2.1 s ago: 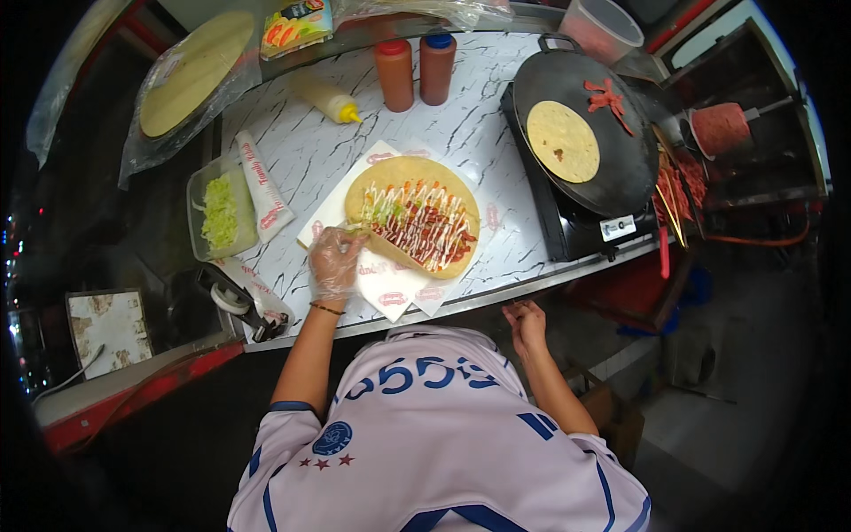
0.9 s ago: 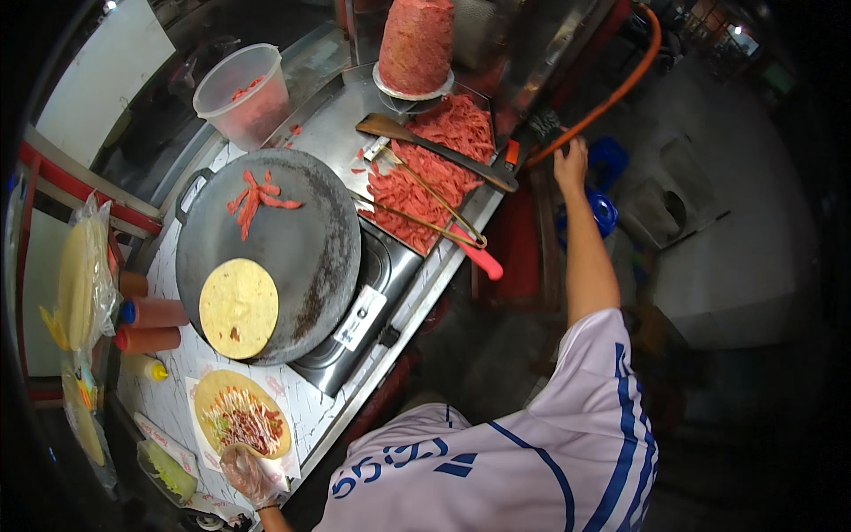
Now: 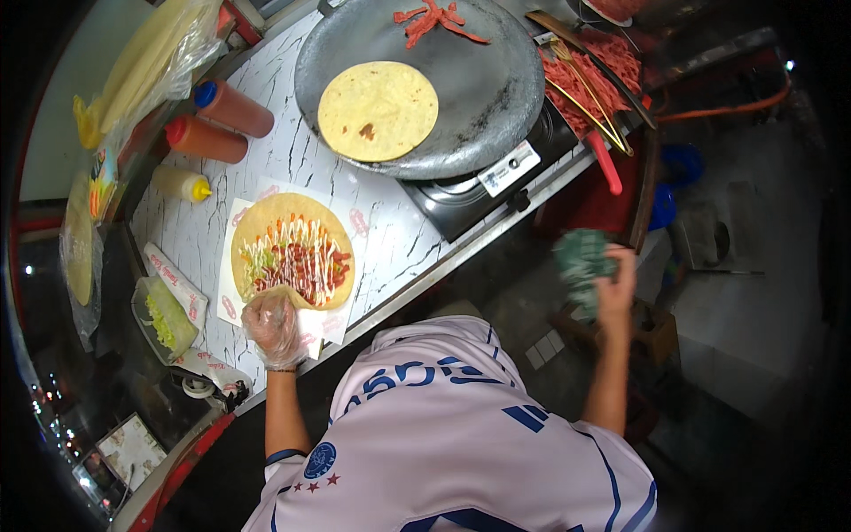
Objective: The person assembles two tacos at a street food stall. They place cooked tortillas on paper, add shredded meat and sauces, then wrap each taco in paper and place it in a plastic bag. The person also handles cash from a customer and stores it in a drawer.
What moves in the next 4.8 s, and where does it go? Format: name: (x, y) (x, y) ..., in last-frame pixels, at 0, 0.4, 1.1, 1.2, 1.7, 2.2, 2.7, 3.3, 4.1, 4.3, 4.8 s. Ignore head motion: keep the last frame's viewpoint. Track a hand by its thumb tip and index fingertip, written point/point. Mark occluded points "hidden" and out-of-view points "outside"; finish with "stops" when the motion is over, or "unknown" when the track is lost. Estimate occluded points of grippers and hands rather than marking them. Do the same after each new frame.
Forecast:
large filled tortilla wrap: (293, 251) (294, 248) (294, 248) (293, 249) (281, 262) (275, 273) (294, 262) (298, 253) (284, 257) (302, 263) (306, 254)
printed wrapping paper sheet: (323, 317) (323, 317) (323, 317) (323, 317) (323, 317) (323, 317) (323, 317) (329, 272) (317, 274) (316, 282) (315, 272)
green cloth: (582, 266) (401, 295) (389, 291) (381, 309) (658, 192) (657, 100) hidden hidden hidden hidden hidden
left hand: (286, 301)/(277, 296) (288, 295)/(278, 291) (287, 310)/(286, 296) (286, 311)/(285, 297) (273, 319)/(265, 307) (276, 325)/(270, 317) (291, 316)/(281, 304) (299, 299)/(299, 280) (265, 255)/(255, 242) (278, 262)/(268, 255) (293, 266)/(293, 252)
right hand: (599, 283)/(604, 259) (418, 304)/(405, 284) (401, 312)/(391, 281) (394, 330)/(381, 308) (672, 201)/(679, 187) (663, 90)/(670, 88) (713, 135)/(720, 135) (272, 180)/(267, 167) (266, 209)/(278, 207) (270, 229)/(281, 228) (270, 186)/(260, 167)

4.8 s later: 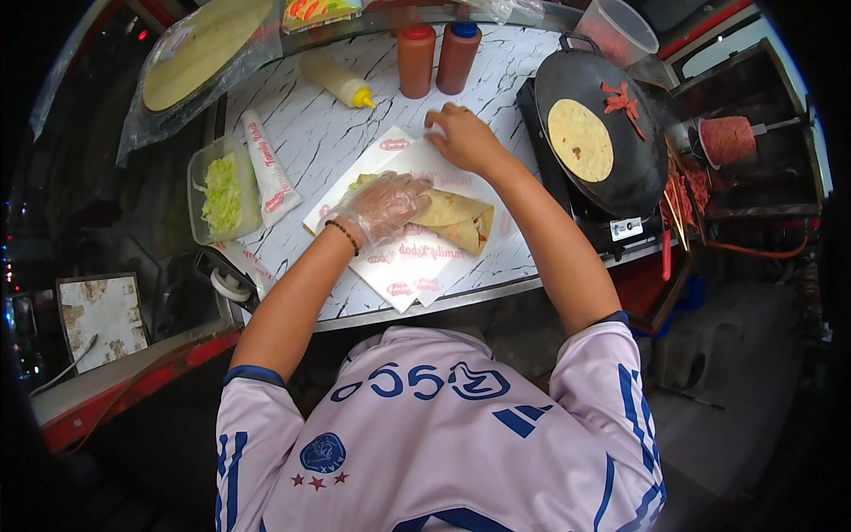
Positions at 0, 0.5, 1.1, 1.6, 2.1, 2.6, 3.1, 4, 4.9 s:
large filled tortilla wrap: (431, 213) (426, 218) (424, 233) (425, 237) (425, 235) (419, 231) hidden hidden hidden
printed wrapping paper sheet: (425, 233) (423, 211) (417, 202) (415, 208) (421, 208) (416, 206) (407, 207) stops
left hand: (411, 216)/(418, 204) (407, 215)/(414, 207) (407, 236)/(415, 225) (394, 272)/(408, 243) (383, 279)/(403, 244) (386, 264)/(400, 251) (384, 205)/(380, 202) (377, 216)/(376, 213) (320, 218)/(328, 232)
right hand: (434, 137)/(433, 116) (421, 173)/(419, 118) (409, 175)/(406, 116) (435, 303)/(420, 290) (418, 306)/(413, 295) (443, 265)/(441, 250) (436, 190)/(436, 185) (437, 212)/(429, 188) (401, 218)/(355, 209)

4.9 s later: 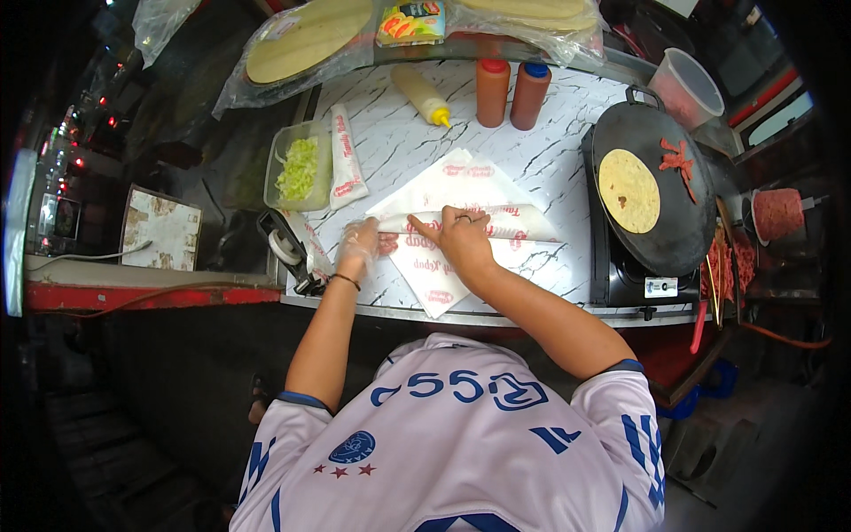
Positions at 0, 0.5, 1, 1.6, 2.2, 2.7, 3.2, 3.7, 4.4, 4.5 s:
printed wrapping paper sheet: (459, 222) (483, 207) (471, 184) (472, 186) (454, 194) (451, 239) (297, 217) (278, 214) (392, 204) (400, 200)
left hand: (381, 215)/(386, 230) (412, 203)/(413, 202) (417, 198)/(412, 182) (456, 216)/(442, 175) (437, 222)/(429, 186) (439, 283)/(456, 260) (322, 294)/(316, 263) (318, 272)/(308, 246) (385, 280)/(402, 253) (389, 287)/(413, 256)
right hand: (454, 232)/(414, 214) (462, 221)/(456, 198) (460, 205)/(462, 182) (476, 207)/(481, 192) (531, 314)/(536, 314) (460, 257)/(479, 253) (333, 289)/(328, 268) (349, 288)/(354, 287) (404, 249)/(420, 240) (420, 243)/(430, 224)

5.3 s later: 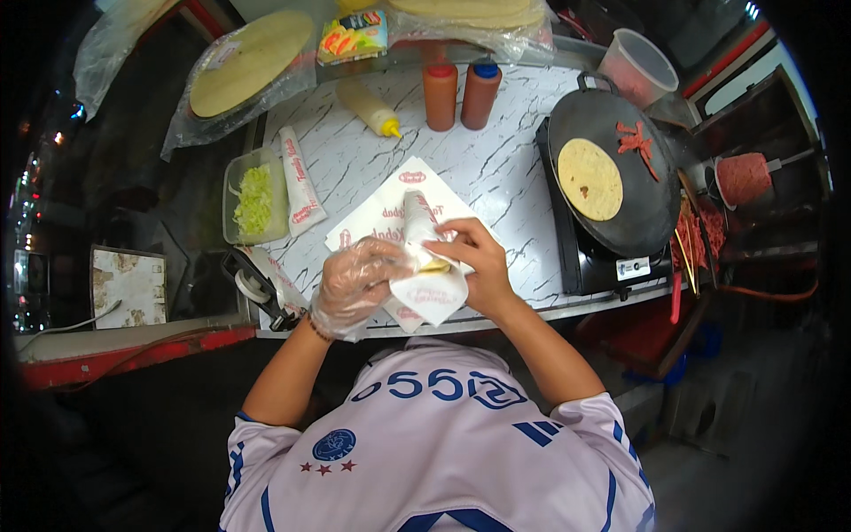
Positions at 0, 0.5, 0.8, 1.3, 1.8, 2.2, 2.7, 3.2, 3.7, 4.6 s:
printed wrapping paper sheet: (425, 253) (423, 234) (418, 230) (419, 231) (419, 230) (424, 228) (422, 229) (420, 227) (418, 228) (336, 181)
left hand: (391, 275)/(409, 268) (408, 289)/(400, 300) (394, 281)/(386, 291) (444, 323)/(437, 277) (448, 316)/(442, 272) (452, 312)/(447, 274) (451, 315)/(443, 275) (447, 315)/(436, 274) (448, 314)/(430, 271) (344, 202)/(329, 159)
right hand: (431, 270)/(435, 252) (441, 293)/(442, 300) (412, 274)/(417, 244) (426, 227)/(428, 213) (440, 162)/(443, 167) (309, 288)/(310, 272) (307, 326)/(308, 326) (353, 299)/(353, 295) (416, 262)/(430, 249) (682, 280)/(702, 269)

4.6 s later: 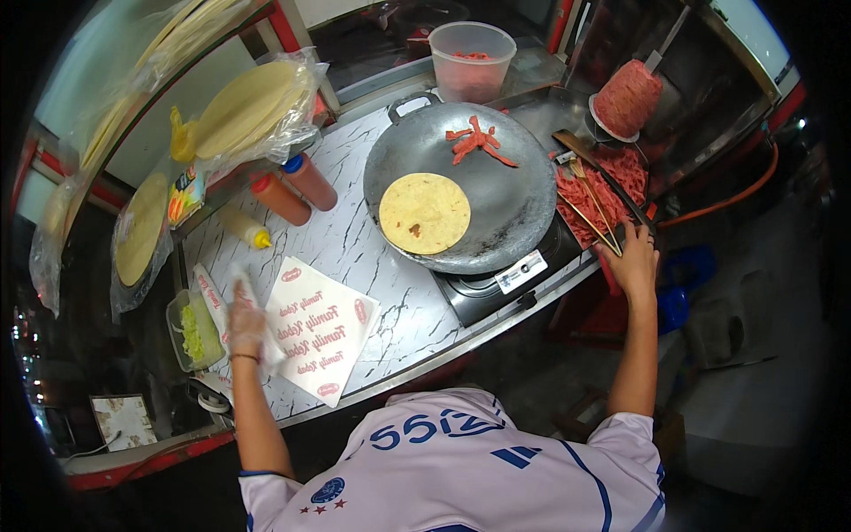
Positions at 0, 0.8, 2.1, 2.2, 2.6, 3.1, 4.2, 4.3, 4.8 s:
gold metal tongs: (592, 213) (505, 220) (531, 157) (522, 158) (540, 166) (531, 163) (506, 160) (522, 141) (524, 137)
small toasted tortilla: (424, 213) (413, 209) (442, 204) stops
small bunch of red meat strips: (476, 141) (476, 141) (483, 145) (484, 147) (493, 147) (468, 144) (473, 145) (479, 150) (474, 138)
left hand: (258, 312)/(235, 280) (314, 325)/(302, 304) (306, 328)/(292, 308) (305, 328)/(292, 308) (308, 326)/(294, 307) (314, 325)/(302, 305) (302, 328)/(290, 309) (299, 328)/(286, 309) (294, 330)/(284, 310)
right hand: (607, 247)/(628, 223) (597, 248)/(574, 226) (562, 199)/(567, 174) (556, 203)/(562, 178) (569, 209)/(573, 185) (558, 207)/(568, 185) (546, 191)/(545, 168) (563, 181)/(563, 158) (564, 169)/(560, 147)

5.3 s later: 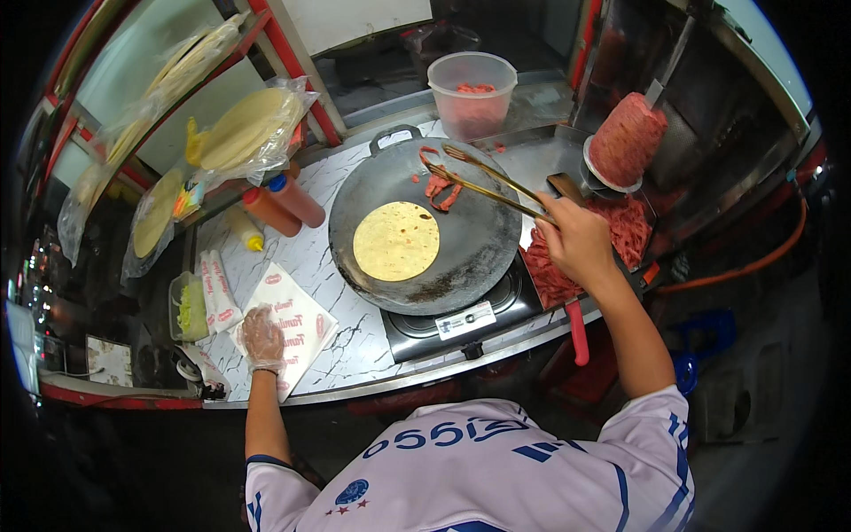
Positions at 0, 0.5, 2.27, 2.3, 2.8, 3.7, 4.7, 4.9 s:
gold metal tongs: (492, 185) (471, 193) (475, 278) (472, 267) (500, 240) (543, 170) (545, 166) (558, 191)
small toasted tortilla: (396, 241) (396, 241) (390, 252) (394, 247) (379, 249) stops
small bunch of red meat strips: (440, 185) (433, 189) (422, 188) (422, 188) (433, 185) (499, 145) (506, 159) (506, 159)
right hand: (542, 222)/(541, 196) (518, 226)/(514, 205) (509, 321)/(514, 289) (511, 316)/(518, 286) (535, 281)/(539, 259) (575, 207)/(578, 186) (577, 199)/(578, 181) (593, 217)/(586, 193)

